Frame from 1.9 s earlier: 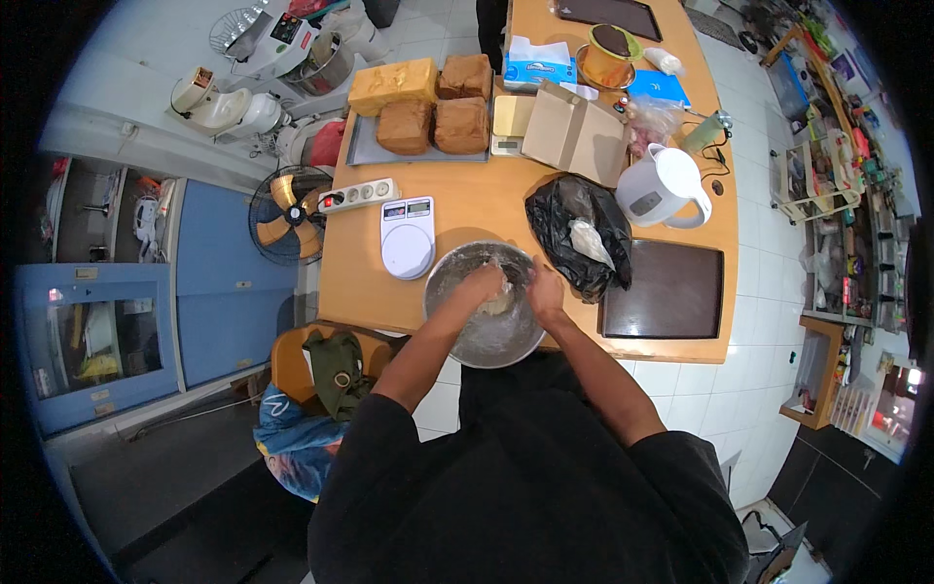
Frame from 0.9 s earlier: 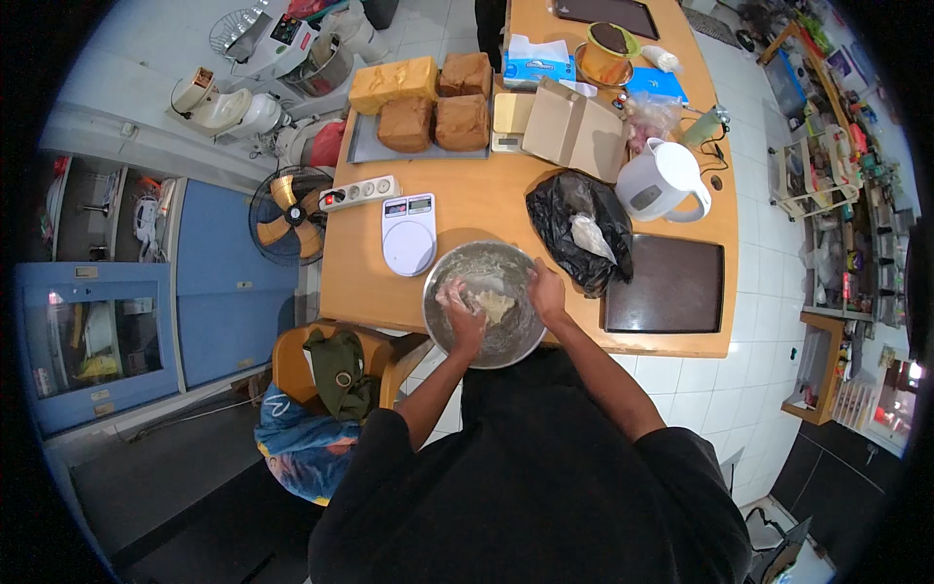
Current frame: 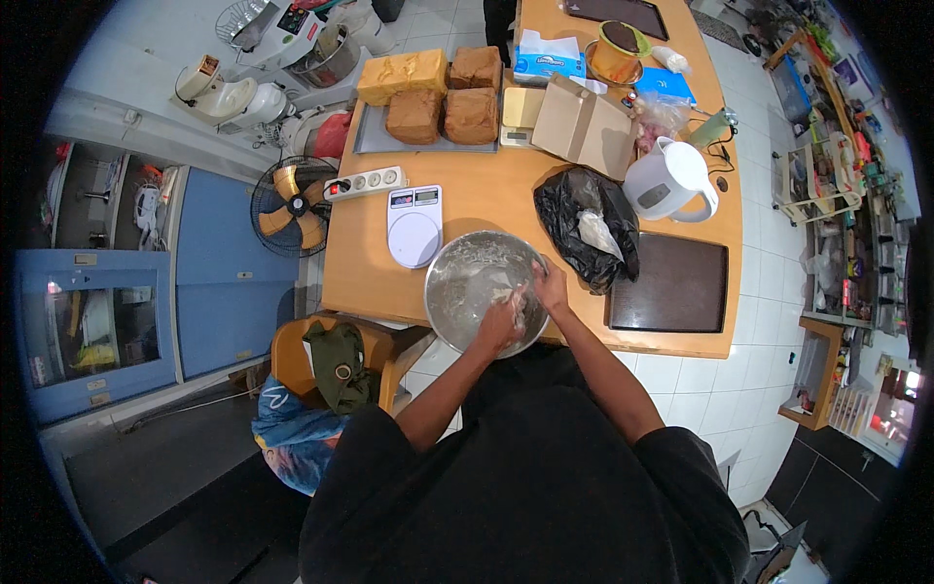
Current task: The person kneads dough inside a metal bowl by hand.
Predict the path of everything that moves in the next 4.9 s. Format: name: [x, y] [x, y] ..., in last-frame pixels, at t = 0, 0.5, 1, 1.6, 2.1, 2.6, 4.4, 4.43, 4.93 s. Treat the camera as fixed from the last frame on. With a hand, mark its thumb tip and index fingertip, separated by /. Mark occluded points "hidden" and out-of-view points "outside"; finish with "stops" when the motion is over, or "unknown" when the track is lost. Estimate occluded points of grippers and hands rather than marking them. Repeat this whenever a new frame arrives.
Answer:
lump of pale dough: [506, 307] [494, 307] [511, 315] [508, 302] [486, 301] [484, 300] [485, 283] [485, 282] [489, 297]
left hand: [519, 323]/[522, 286] [477, 308]/[462, 280] [516, 328]/[523, 310] [521, 317]/[523, 295] [496, 313]/[497, 294] [491, 306]/[493, 284] [486, 294]/[504, 264] [486, 295]/[505, 265] [485, 298]/[483, 271]
right hand: [534, 262]/[535, 257] [538, 262]/[538, 258] [541, 259]/[543, 254] [547, 256]/[549, 247] [546, 250]/[551, 243] [550, 256]/[552, 250] [534, 268]/[536, 254] stops

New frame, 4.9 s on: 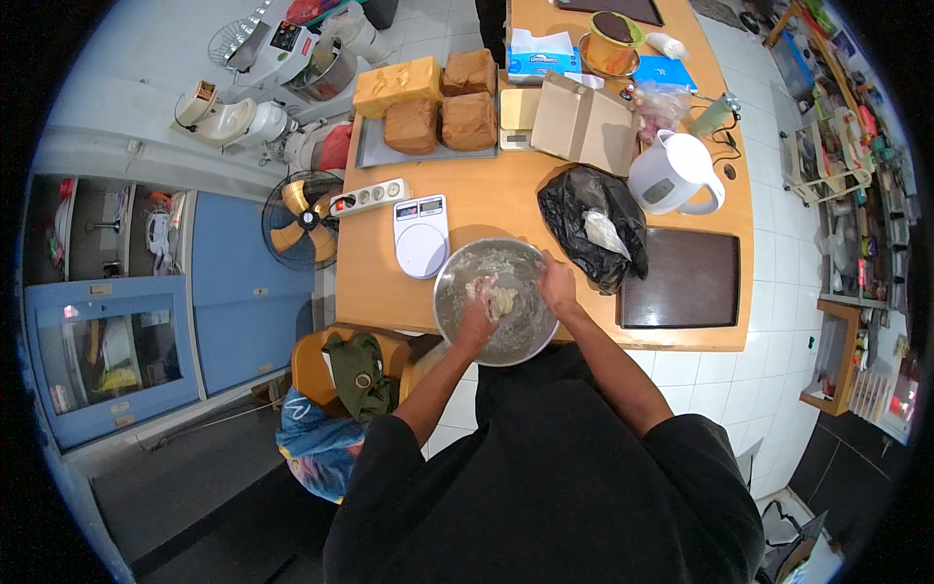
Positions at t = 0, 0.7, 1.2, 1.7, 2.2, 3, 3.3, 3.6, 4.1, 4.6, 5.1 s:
lump of pale dough: [499, 302] [495, 306] [491, 297] [509, 298] [502, 284] [480, 293] [482, 294] [473, 290] [487, 277] [490, 301] [493, 307]
left hand: [496, 304]/[492, 277] [493, 326]/[489, 301] [519, 305]/[514, 290] [522, 284]/[518, 278] [512, 295]/[508, 284] [477, 308]/[457, 291] [483, 305]/[455, 283] [504, 298]/[494, 274] [494, 273]/[487, 274] [517, 314]/[508, 298] [520, 330]/[515, 325]

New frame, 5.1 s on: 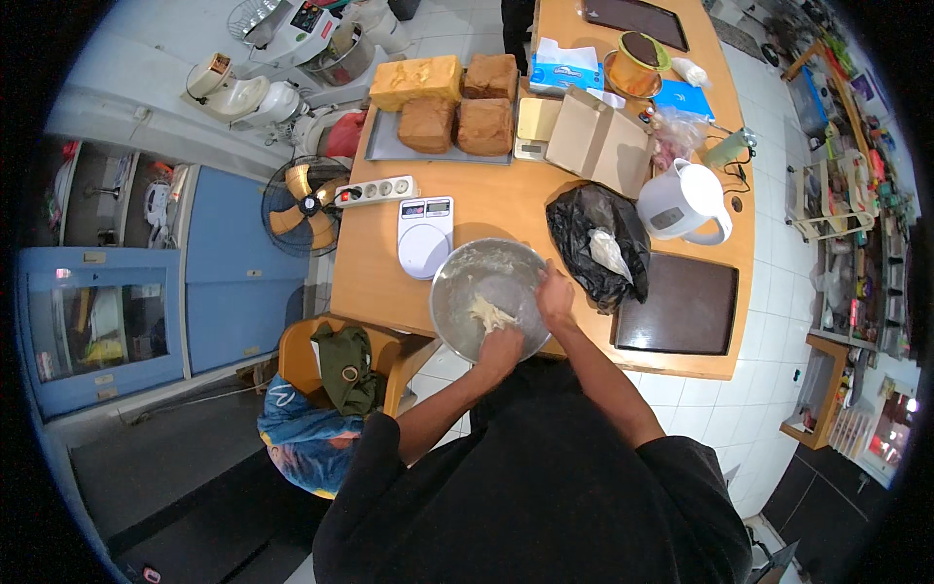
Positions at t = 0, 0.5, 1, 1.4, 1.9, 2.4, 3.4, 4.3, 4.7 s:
lump of pale dough: [490, 314] [479, 298] [488, 281] [481, 312] [484, 297] [483, 301] [473, 293] [491, 302] [499, 292]
left hand: [515, 340]/[511, 334] [495, 296]/[488, 284] [508, 283]/[501, 270] [507, 343]/[502, 318] [505, 300]/[502, 280] [510, 306]/[499, 292] [501, 309]/[500, 281] [501, 312]/[496, 285] [507, 300]/[512, 277]

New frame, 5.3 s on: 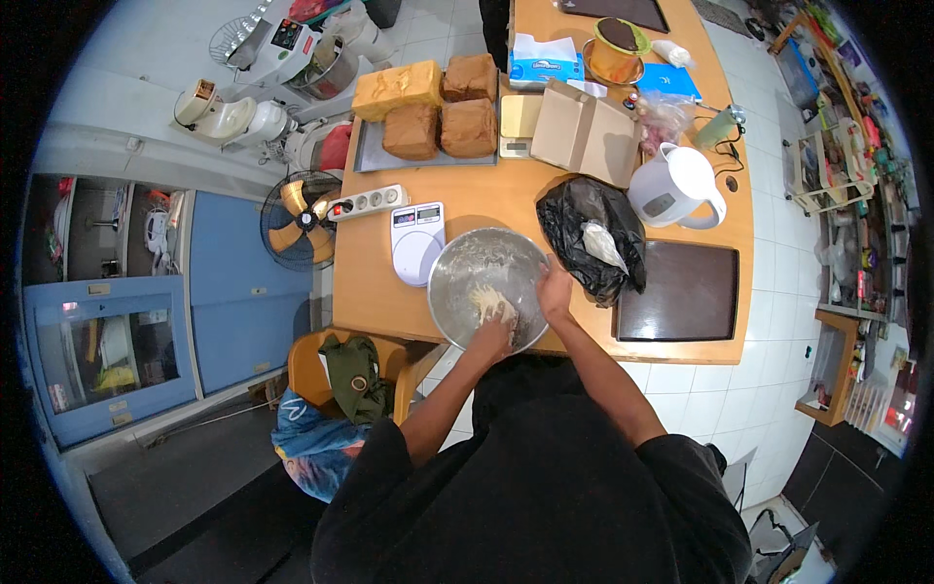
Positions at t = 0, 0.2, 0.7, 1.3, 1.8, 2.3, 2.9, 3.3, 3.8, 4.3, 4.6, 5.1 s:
large steel mixing bowl: [490, 292] [493, 294] [491, 292] [490, 294] [491, 290] [489, 284] [486, 288] [487, 284] [491, 270] [503, 298] stops
lump of pale dough: [492, 307] [493, 305] [490, 286] [484, 296] [475, 304] [475, 301] [496, 309] [492, 310] [492, 280] [506, 320] [508, 303] [514, 305]
left hand: [509, 341]/[513, 312] [515, 335]/[521, 313] [496, 289]/[492, 267] [516, 312]/[519, 289] [484, 315]/[479, 302] [498, 312]/[483, 288] [519, 326]/[510, 308] [509, 323]/[496, 299] [491, 261]/[480, 256] [504, 320]/[507, 305] [515, 306]/[518, 289] [518, 303]/[511, 286]
right hand: [545, 268]/[547, 262] [547, 267]/[548, 263] [544, 268]/[546, 264] [543, 276]/[546, 260] [548, 268]/[552, 266] [545, 269]/[548, 262] [544, 273]/[545, 265] [544, 275]/[548, 270] [546, 267]/[553, 263] [556, 274]/[563, 273] stops

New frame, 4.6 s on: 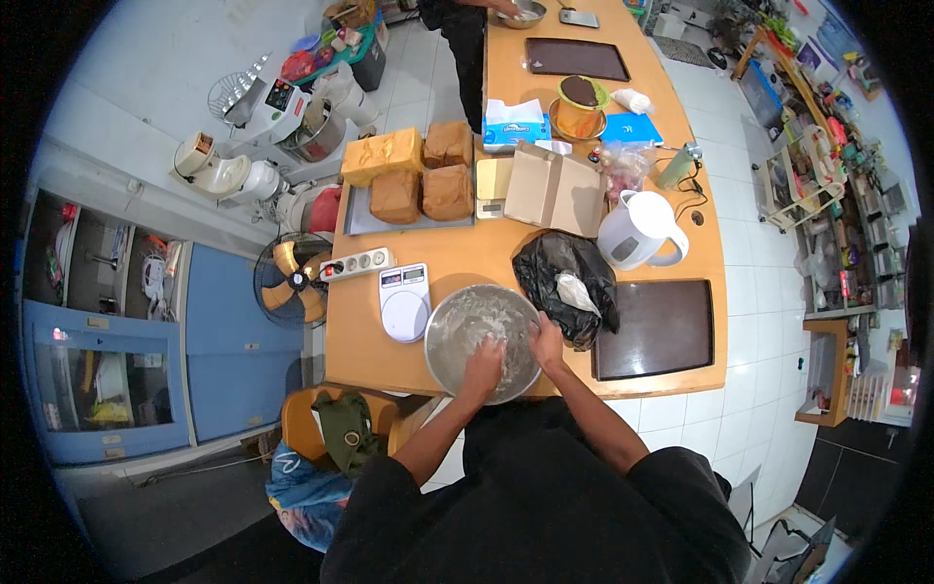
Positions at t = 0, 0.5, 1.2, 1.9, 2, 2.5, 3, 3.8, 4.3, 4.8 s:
left hand: [497, 357]/[499, 341] [500, 354]/[493, 339] [505, 363]/[499, 353] [495, 366]/[503, 332] [494, 367]/[504, 329] [504, 362]/[501, 324] [490, 358]/[484, 334] [497, 369]/[495, 348] [496, 359]/[491, 342] [495, 384]/[492, 367]

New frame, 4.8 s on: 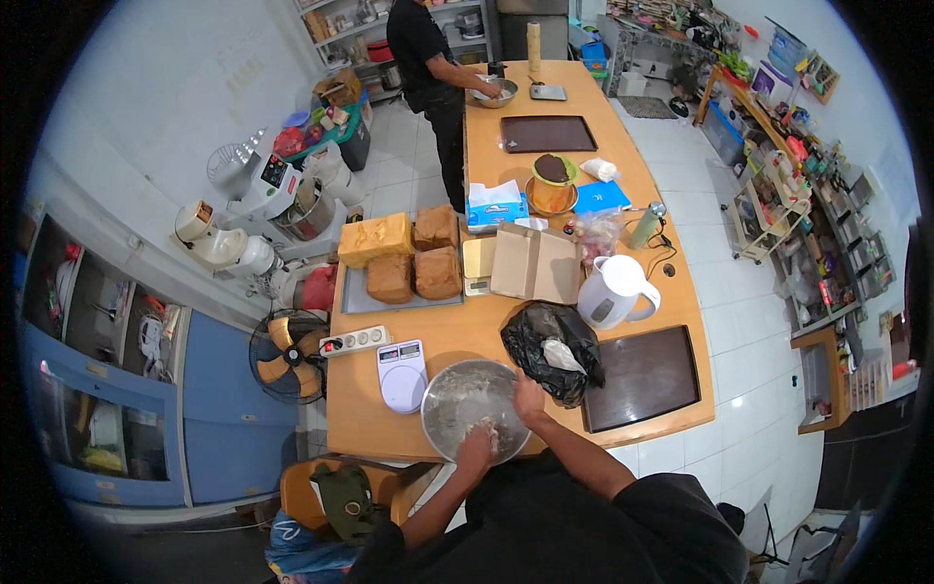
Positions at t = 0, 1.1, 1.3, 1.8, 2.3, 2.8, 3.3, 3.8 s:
lump of pale dough: [485, 435] [488, 404] [481, 399] [491, 403] [501, 406] [480, 414] [485, 420] [482, 408]
left hand: [493, 447]/[489, 431] [490, 407]/[489, 406] [488, 400]/[488, 395] [491, 434]/[482, 422] [513, 417]/[507, 397] [478, 414]/[462, 402] [502, 435]/[499, 421] [489, 411]/[469, 397]

